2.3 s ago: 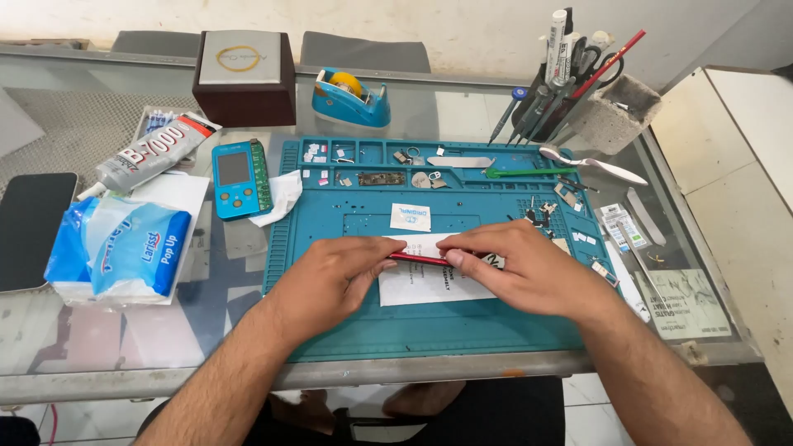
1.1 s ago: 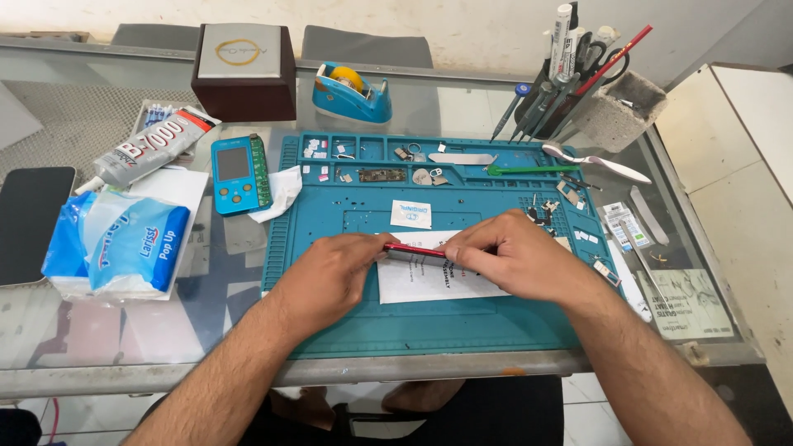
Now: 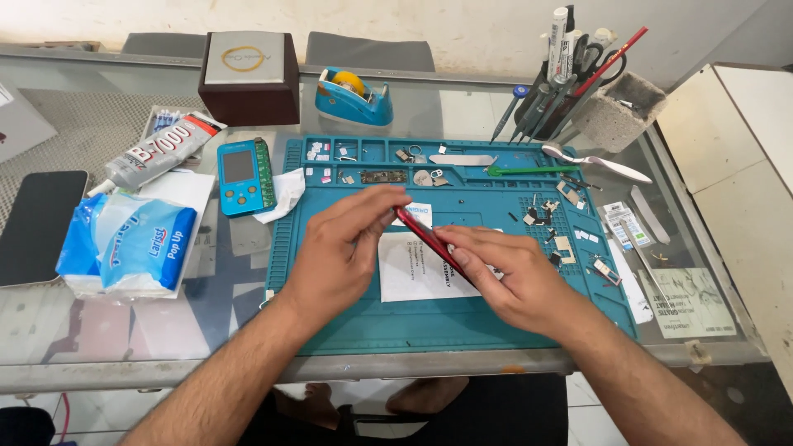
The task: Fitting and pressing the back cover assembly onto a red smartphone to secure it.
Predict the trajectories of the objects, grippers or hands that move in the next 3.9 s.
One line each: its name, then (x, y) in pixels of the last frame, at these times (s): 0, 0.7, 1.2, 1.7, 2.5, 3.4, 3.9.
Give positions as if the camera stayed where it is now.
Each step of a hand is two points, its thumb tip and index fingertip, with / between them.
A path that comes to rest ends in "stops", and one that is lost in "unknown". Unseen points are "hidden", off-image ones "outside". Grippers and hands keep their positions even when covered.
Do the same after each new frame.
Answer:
red smartphone: (434, 244) (441, 230) (441, 233) (446, 233) (433, 219) (427, 218) (423, 212)
left hand: (382, 213)/(408, 194) (441, 201)/(425, 146) (449, 213)/(429, 153) (451, 229)/(437, 156) (445, 222)/(418, 182) (432, 241)/(413, 194) (447, 261)/(425, 198)
right hand: (459, 253)/(434, 232) (463, 258)/(453, 225) (446, 244)/(438, 214) (454, 243)/(447, 208) (469, 260)/(462, 241) (464, 245)/(453, 218) (451, 226)/(431, 191)

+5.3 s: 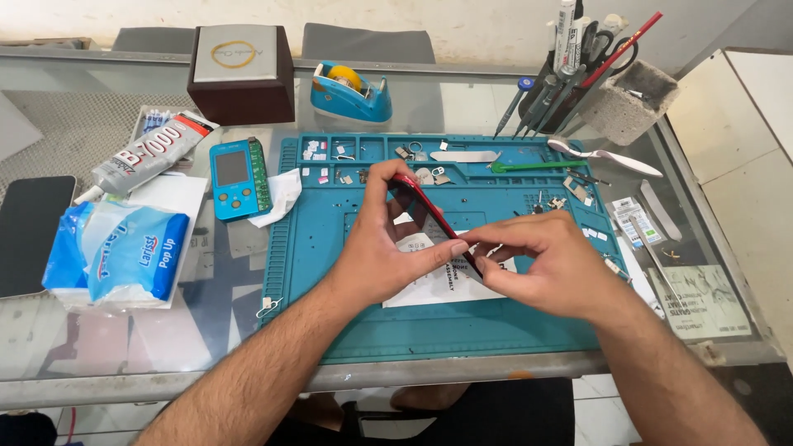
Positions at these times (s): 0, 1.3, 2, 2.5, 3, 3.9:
left hand: (463, 247)/(418, 187) (453, 255)/(427, 171) (459, 265)/(428, 175) (463, 271)/(429, 154) (463, 273)/(441, 191) (466, 275)/(440, 211)
right hand: (479, 260)/(460, 243) (475, 284)/(464, 260) (481, 289)/(469, 260) (451, 251)/(435, 221) (454, 254)/(446, 248) (466, 267)/(454, 261)

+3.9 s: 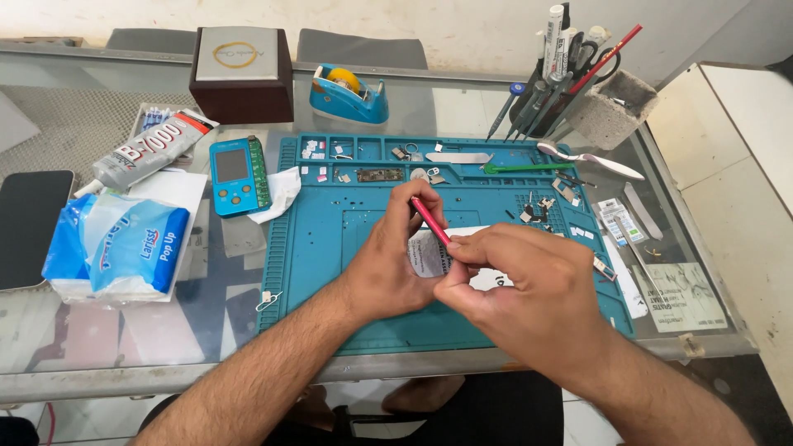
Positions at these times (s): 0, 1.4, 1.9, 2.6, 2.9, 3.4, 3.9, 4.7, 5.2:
red smartphone: (430, 228) (423, 232) (420, 232) (417, 224) (415, 220) (423, 213) (424, 209) (419, 217) (425, 223)
left hand: (464, 266)/(440, 204) (463, 262)/(422, 216) (461, 261)/(423, 217) (460, 267)/(424, 209) (462, 270)/(422, 210) (445, 217)/(403, 151) (444, 217)/(408, 161) (426, 203)/(396, 150) (426, 202)/(399, 152)
right hand: (465, 256)/(454, 250) (449, 256)/(443, 244) (452, 256)/(443, 248) (435, 240)/(413, 201) (424, 236)/(420, 222) (477, 239)/(465, 222) (458, 248)/(448, 238) (465, 264)/(452, 243) (467, 265)/(449, 245)

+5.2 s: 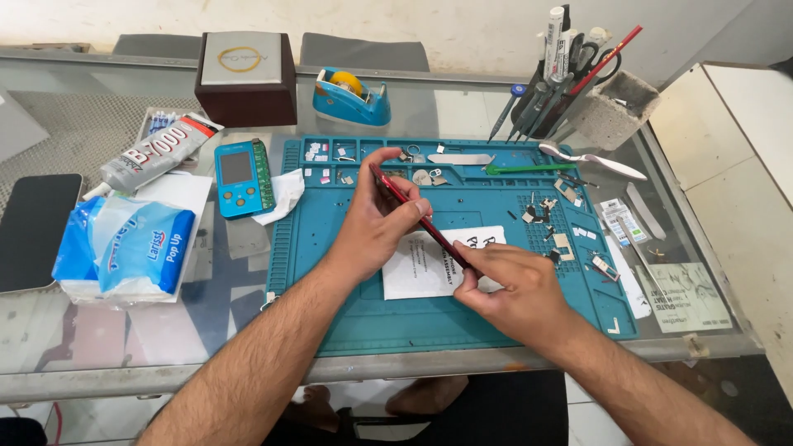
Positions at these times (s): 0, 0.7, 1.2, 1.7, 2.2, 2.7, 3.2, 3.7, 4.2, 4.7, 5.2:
red smartphone: (426, 224) (427, 211) (432, 230) (427, 239) (428, 247) (431, 248) (415, 224) (412, 206) (413, 201) (419, 189) (433, 188)
left hand: (427, 203)/(400, 154) (471, 257)/(430, 170) (470, 259)/(432, 199) (468, 260)/(423, 228) (460, 267)/(426, 232) (462, 273)/(427, 234) (450, 261)/(423, 198) (438, 213)/(400, 154) (407, 171)/(402, 162) (430, 192)/(398, 142) (421, 192)/(400, 140)
right hand: (468, 266)/(450, 245) (485, 247)/(481, 218) (469, 251)/(450, 242) (458, 258)/(447, 264) (464, 267)/(455, 255) (456, 264)/(433, 220) (411, 248)/(424, 214) (485, 211)/(472, 205) (454, 257)/(444, 226) (475, 241)/(463, 218) (476, 226)/(468, 200)

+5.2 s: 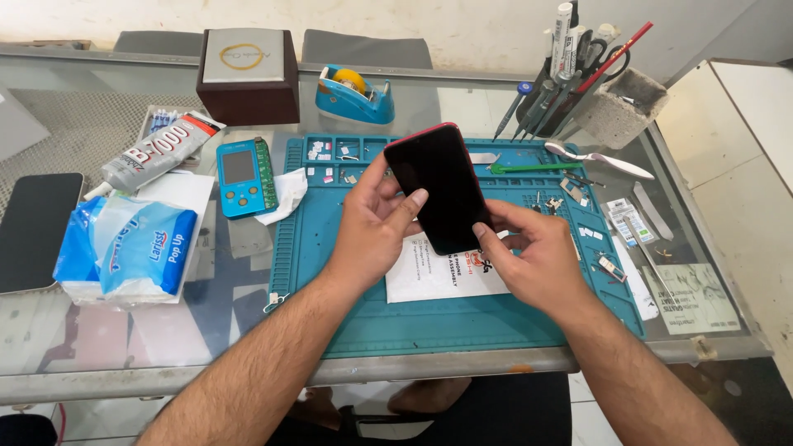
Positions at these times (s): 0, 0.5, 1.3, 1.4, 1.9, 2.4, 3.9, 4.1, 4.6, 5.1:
red smartphone: (439, 188) (443, 193) (441, 207) (440, 207) (444, 213) (444, 211) (428, 244) (429, 245) (419, 231) (393, 218)
left hand: (427, 193)/(405, 139) (423, 188)/(413, 143) (464, 253)/(418, 132) (467, 256)/(422, 134) (472, 258)/(422, 135) (471, 249)/(424, 137) (469, 271)/(427, 228) (470, 273)/(425, 230) (456, 270)/(425, 210) (365, 182)/(423, 153)
right hand: (482, 227)/(474, 200) (486, 220)/(471, 200) (477, 211)/(472, 178) (477, 214)/(469, 182) (489, 201)/(476, 169) (480, 206)/(469, 169) (470, 268)/(457, 262) (466, 265)/(443, 225) (413, 237)/(422, 209) (422, 294)/(440, 192)

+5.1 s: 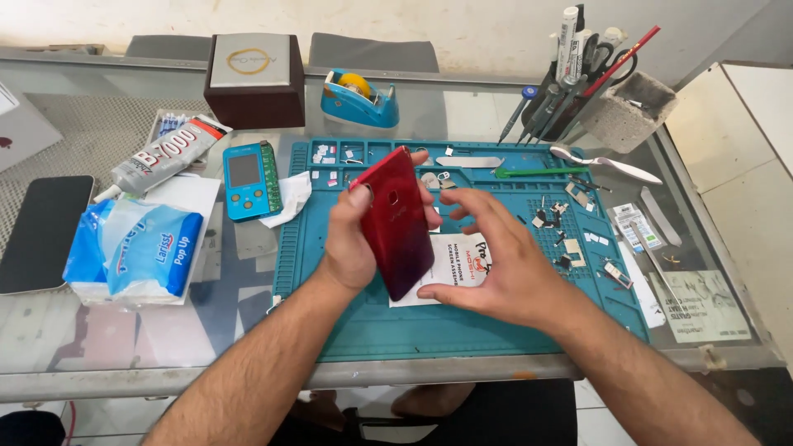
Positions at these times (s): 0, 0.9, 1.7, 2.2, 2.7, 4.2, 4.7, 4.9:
red smartphone: (394, 223) (408, 218) (419, 217) (411, 213) (412, 206) (428, 229) (421, 235) (417, 234)
left hand: (365, 188)/(425, 158) (375, 158)/(376, 138) (440, 190)/(397, 144) (445, 211)/(392, 156) (439, 202)/(390, 140) (434, 184)/(396, 186) (436, 195)/(393, 194) (429, 198)/(391, 196)
right hand: (423, 300)/(442, 198) (433, 282)/(433, 238) (459, 253)/(447, 234) (455, 262)/(440, 229) (459, 272)/(443, 230) (480, 273)/(467, 252) (469, 281)/(462, 264) (460, 281)/(464, 265)

